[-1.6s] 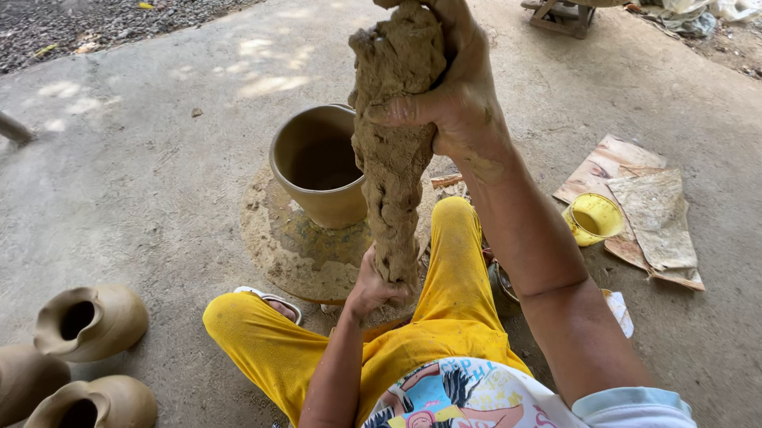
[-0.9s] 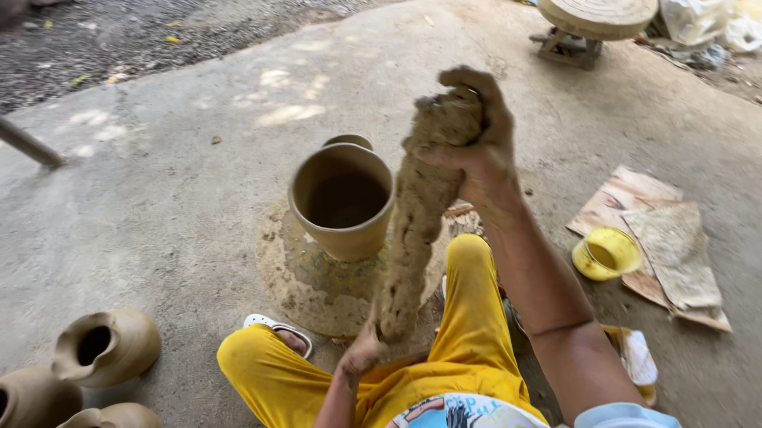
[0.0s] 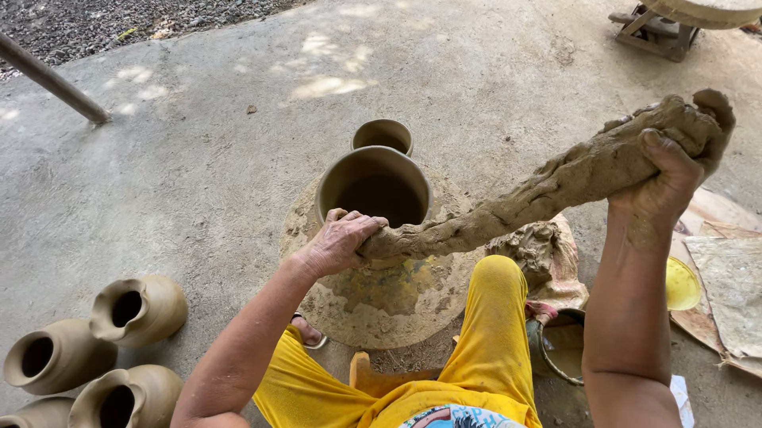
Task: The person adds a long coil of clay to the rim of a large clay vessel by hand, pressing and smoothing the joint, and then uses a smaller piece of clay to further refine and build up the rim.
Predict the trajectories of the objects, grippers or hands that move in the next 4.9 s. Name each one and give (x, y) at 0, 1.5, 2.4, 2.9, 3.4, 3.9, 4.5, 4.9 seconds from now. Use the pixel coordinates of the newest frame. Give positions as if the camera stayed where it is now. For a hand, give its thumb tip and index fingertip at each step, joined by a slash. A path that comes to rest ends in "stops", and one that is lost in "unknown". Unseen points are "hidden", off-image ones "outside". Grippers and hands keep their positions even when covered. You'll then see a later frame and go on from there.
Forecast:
long clay coil: (542, 196) (546, 195) (522, 171) (519, 162) (520, 154) (524, 147) (512, 166) (518, 183)
left hand: (365, 267)/(387, 223) (341, 211)/(302, 166) (394, 264)/(400, 198) (401, 263)/(401, 199) (402, 266)/(405, 191) (398, 249)/(411, 182) (341, 296)/(314, 293) (317, 257)/(275, 250)
right hand: (644, 138)/(700, 107) (652, 147)/(704, 113) (607, 96)/(649, 59) (598, 81)/(638, 47) (593, 81)/(628, 48) (587, 76)/(620, 48) (594, 83)/(636, 53) (593, 110)/(637, 78)

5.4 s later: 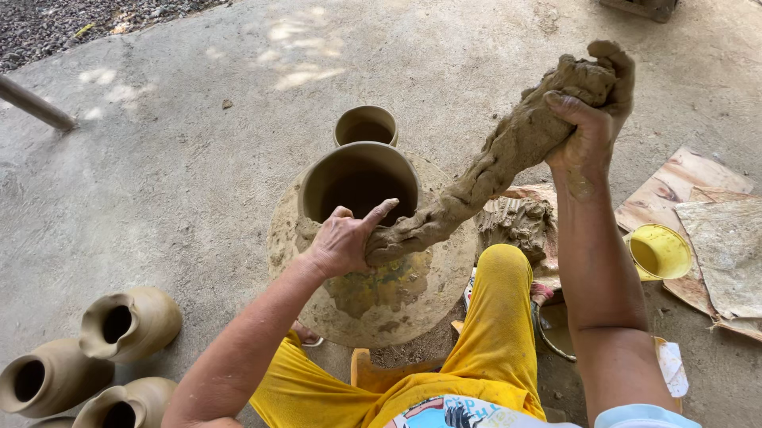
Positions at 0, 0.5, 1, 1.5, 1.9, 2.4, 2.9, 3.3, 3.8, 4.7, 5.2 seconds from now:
long clay coil: (497, 166) (487, 156) (476, 141) (473, 130) (475, 131) (472, 136) (484, 152) (493, 176) (479, 176) (474, 175) (468, 161)
left hand: (378, 274)/(392, 195) (380, 268)/(394, 195) (383, 272)/(399, 190) (388, 256)/(406, 180) (423, 270)/(400, 164) (424, 269)/(393, 179) (328, 292)/(293, 304) (349, 234)/(310, 203) (367, 258)/(395, 194) (379, 261)/(402, 184) (380, 245)/(400, 175)
right hand: (551, 91)/(593, 50) (538, 80)/(580, 33) (519, 64)/(556, 16) (518, 51)/(554, 9) (521, 51)/(555, 14) (522, 58)/(556, 25) (545, 90)/(585, 55) (562, 120)/(597, 95) (536, 125)/(568, 94) (528, 124)/(552, 96) (512, 105)/(539, 80)

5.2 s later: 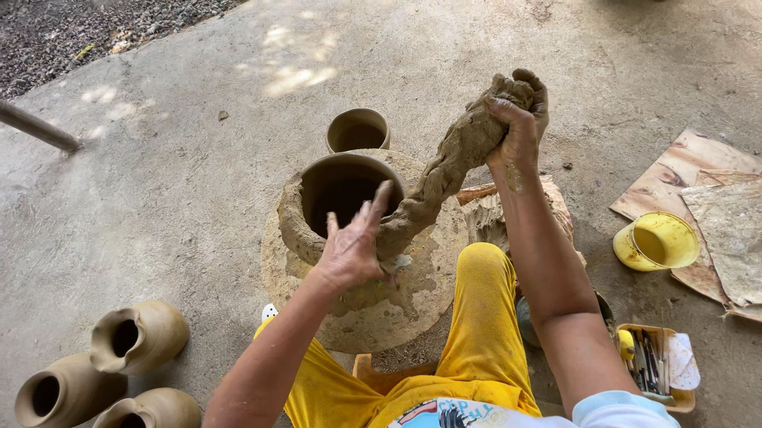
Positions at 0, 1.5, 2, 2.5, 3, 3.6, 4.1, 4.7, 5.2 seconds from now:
long clay coil: (452, 160) (442, 147) (454, 162) (449, 193) (440, 197) (443, 186) (442, 176) (435, 161) (435, 158)
left hand: (370, 250)/(384, 179) (297, 245)/(246, 244) (312, 294)/(288, 296) (366, 281)/(387, 188) (368, 286)/(371, 199) (373, 272)/(376, 189) (373, 248)/(382, 187) (388, 239)/(377, 173) (393, 225)/(382, 162)
right hand: (493, 100)/(520, 71) (483, 85)/(503, 59) (502, 121)/(505, 81) (484, 144)/(507, 109) (477, 138)/(497, 115) (475, 127)/(495, 108) (474, 122)/(494, 99) (452, 103)/(472, 85) (448, 102)/(469, 87)

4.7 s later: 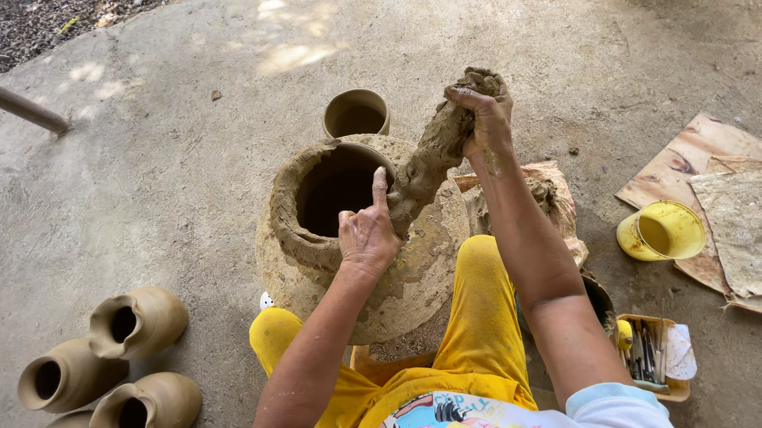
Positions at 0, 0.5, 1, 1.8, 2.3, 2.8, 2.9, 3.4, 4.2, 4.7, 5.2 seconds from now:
long clay coil: (435, 155) (436, 151) (429, 155) (430, 202) (421, 208) (418, 210) (418, 208) (422, 203) (424, 183) (420, 184) (430, 199)
left hand: (386, 235)/(375, 167) (392, 220)/(379, 156) (299, 285)/(274, 304) (387, 262)/(356, 177) (355, 265)/(364, 184) (347, 249)/(375, 190) (351, 246)/(378, 186) (361, 243)/(377, 186) (401, 253)/(376, 161) (379, 236)/(369, 178) (379, 245)/(372, 180)
right hand: (453, 94)/(475, 73) (450, 92)/(472, 74) (488, 91)/(479, 101) (462, 147)/(474, 121) (447, 148)/(460, 128) (462, 157)/(488, 144) (463, 153)/(477, 141) (457, 154)/(484, 134) (442, 133)/(446, 125) (446, 146)/(446, 114) (450, 196)/(450, 150)

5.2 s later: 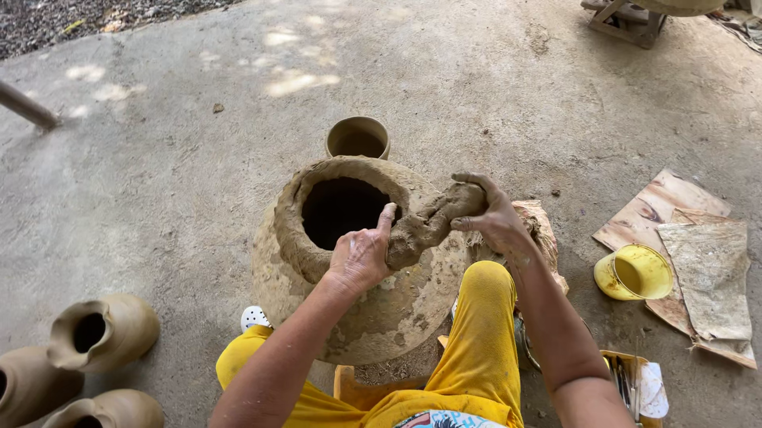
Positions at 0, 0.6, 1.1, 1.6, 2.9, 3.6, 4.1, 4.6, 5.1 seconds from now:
long clay coil: (435, 222) (422, 244) (420, 247) (422, 246) (428, 242) (445, 237) (522, 225) hidden hidden
left hand: (381, 263)/(380, 199) (368, 289)/(386, 213) (364, 292)/(393, 209) (374, 272)/(394, 195) (393, 267)/(379, 194) (391, 268)/(374, 191) (391, 271)/(375, 189) (360, 253)/(369, 192) (381, 270)/(379, 192)
right hand: (455, 221)/(455, 178) (443, 247)/(450, 214) (436, 252)/(447, 218) (438, 248)/(450, 218) (415, 285)/(419, 227) (427, 225)/(427, 215) (506, 230)/(529, 214) (403, 235)/(418, 212) (401, 252)/(419, 224)

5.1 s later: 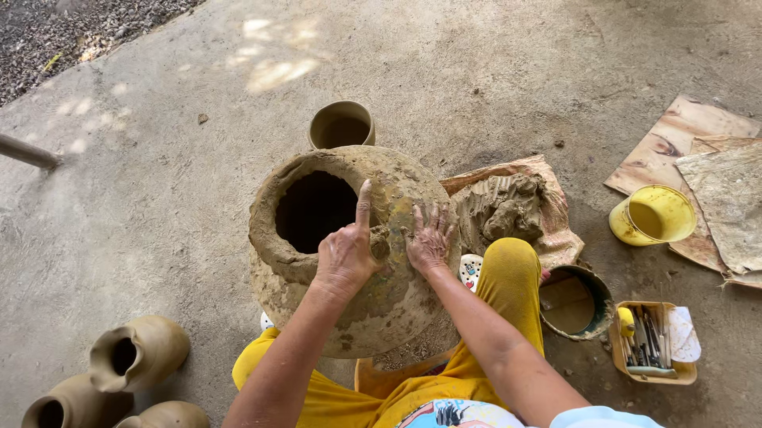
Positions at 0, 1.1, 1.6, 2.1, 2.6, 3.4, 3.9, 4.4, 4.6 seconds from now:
large clay vessel: (317, 218) (323, 212) (326, 213) (336, 208) (331, 208) (326, 206) (322, 210) (328, 214) (325, 217)
left hand: (378, 263)/(359, 185) (386, 282)/(357, 180) (392, 269)/(351, 184) (252, 200)/(256, 176) (260, 207)/(253, 175) (372, 224)/(356, 216) (381, 210)/(359, 205) (350, 244)/(337, 211) (345, 272)/(327, 236)
right hand: (405, 235)/(419, 203) (383, 177)/(376, 189) (389, 188)/(396, 177) (389, 172)/(389, 166) (377, 174)/(380, 147) (405, 207)/(401, 200) (390, 244)/(391, 235) (385, 311)/(380, 308) (407, 210)/(412, 199)

